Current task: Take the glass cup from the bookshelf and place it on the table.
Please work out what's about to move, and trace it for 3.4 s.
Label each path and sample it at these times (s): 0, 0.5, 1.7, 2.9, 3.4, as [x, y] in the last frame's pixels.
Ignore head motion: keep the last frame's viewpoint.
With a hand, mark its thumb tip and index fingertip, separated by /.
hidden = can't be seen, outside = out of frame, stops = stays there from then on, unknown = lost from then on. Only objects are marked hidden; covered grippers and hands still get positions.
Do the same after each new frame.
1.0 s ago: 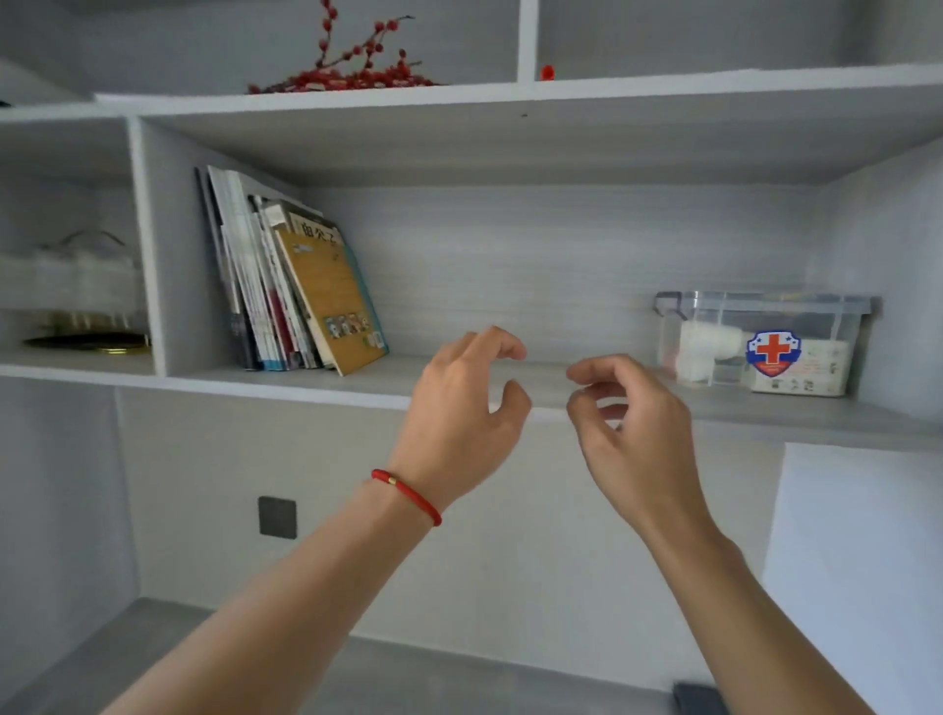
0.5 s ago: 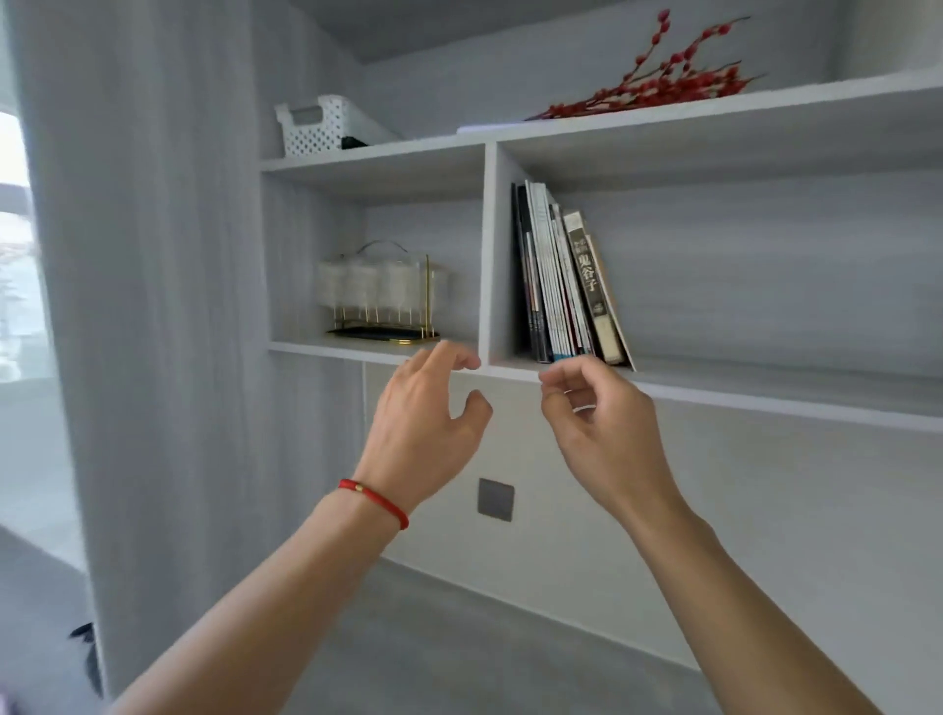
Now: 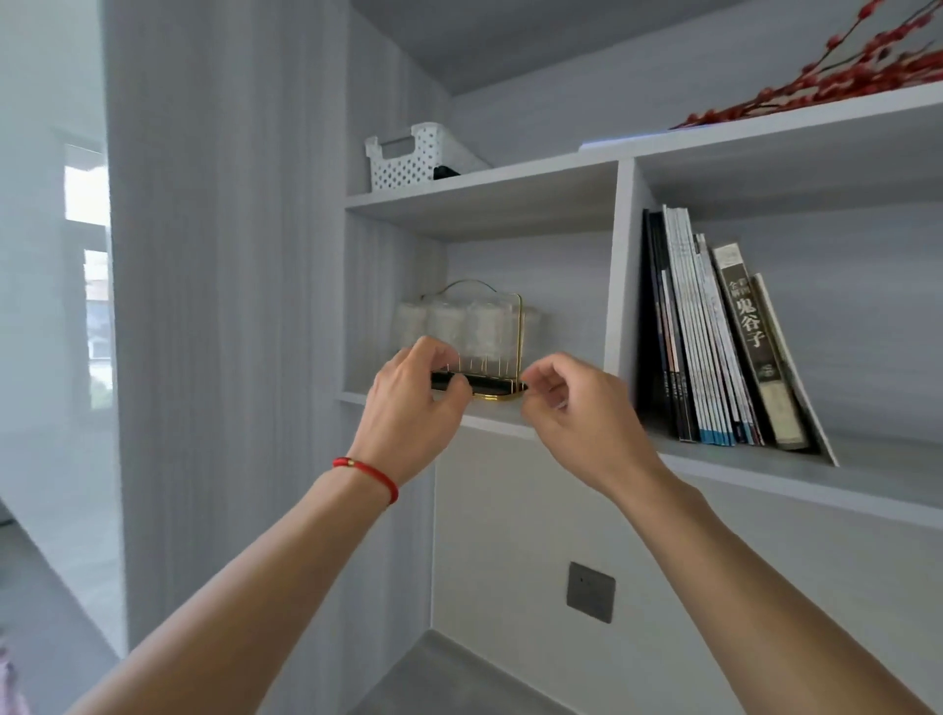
clear ribbed glass cup: [446, 327] [446, 327] [435, 270] outside outside
left hand: [457, 376]/[458, 362] [398, 353]/[398, 341] [412, 376]/[408, 356] outside outside
right hand: [532, 395]/[522, 384] [450, 325]/[456, 315] [404, 252]/[441, 223] outside outside

